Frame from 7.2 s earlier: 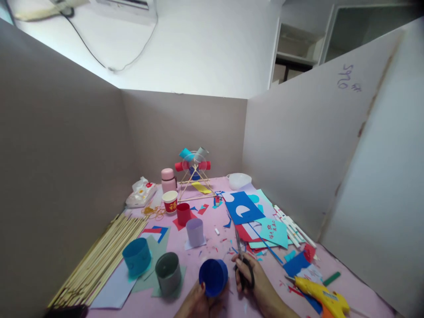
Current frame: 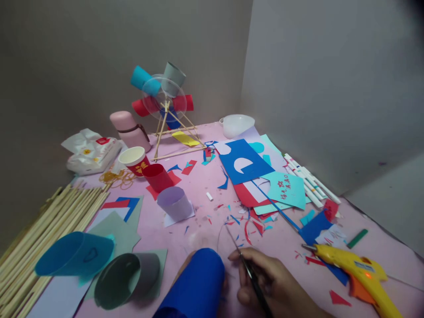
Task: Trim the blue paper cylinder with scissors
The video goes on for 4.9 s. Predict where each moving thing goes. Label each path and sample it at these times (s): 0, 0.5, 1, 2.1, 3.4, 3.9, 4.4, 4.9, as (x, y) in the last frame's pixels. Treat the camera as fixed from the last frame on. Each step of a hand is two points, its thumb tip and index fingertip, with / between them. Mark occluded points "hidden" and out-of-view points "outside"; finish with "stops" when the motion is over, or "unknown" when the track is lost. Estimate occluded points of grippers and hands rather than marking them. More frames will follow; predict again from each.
blue paper cylinder: hidden hidden (203, 295) outside (197, 286) (221, 293) (212, 290) (206, 284)
black-handled scissors: (246, 266) (256, 255) (260, 250) (265, 312) (240, 285) (236, 248) (235, 252) (231, 267)
right hand: (232, 303)/(227, 269) (233, 277)/(239, 253) (243, 262)/(246, 246) outside/(237, 263) (209, 314)/(223, 258) (229, 270)/(226, 257) (216, 287)/(218, 267) (204, 305)/(209, 269)

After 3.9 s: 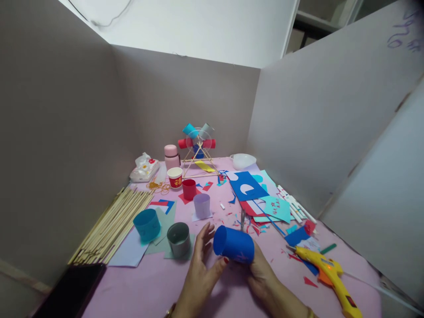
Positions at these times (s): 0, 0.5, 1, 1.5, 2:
blue paper cylinder: (234, 245) (229, 243) (225, 243) (221, 257) (230, 265)
black-handled scissors: (243, 226) (242, 226) (240, 235) (254, 231) (249, 232)
left hand: (223, 252)/(209, 225) (217, 243)/(210, 228) (216, 246)/(210, 228) (208, 241)/(221, 241) (216, 245)/(230, 251)
right hand: (239, 234)/(236, 234) (232, 240)/(232, 236) (225, 246)/(226, 240) (244, 236)/(243, 232) (242, 239)/(239, 231)

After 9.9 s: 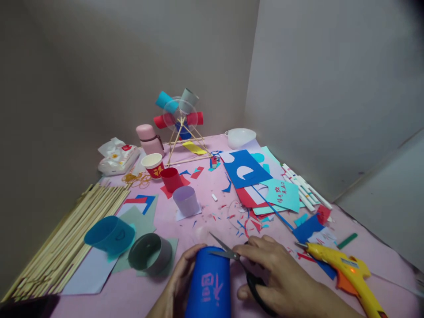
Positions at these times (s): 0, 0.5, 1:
left hand: outside/(207, 247) outside/(209, 249) (191, 301)/(209, 251)
right hand: (238, 298)/(231, 265) (238, 303)/(236, 272) (239, 302)/(244, 280)

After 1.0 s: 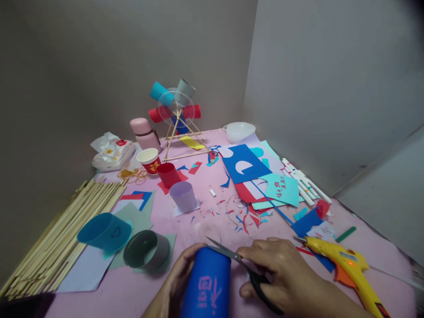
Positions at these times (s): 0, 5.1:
blue paper cylinder: (207, 284) (216, 288)
black-handled scissors: (243, 265) (246, 277)
left hand: (187, 301)/(207, 247) (204, 261)/(217, 265)
right hand: (236, 297)/(242, 275) (261, 311)/(248, 294)

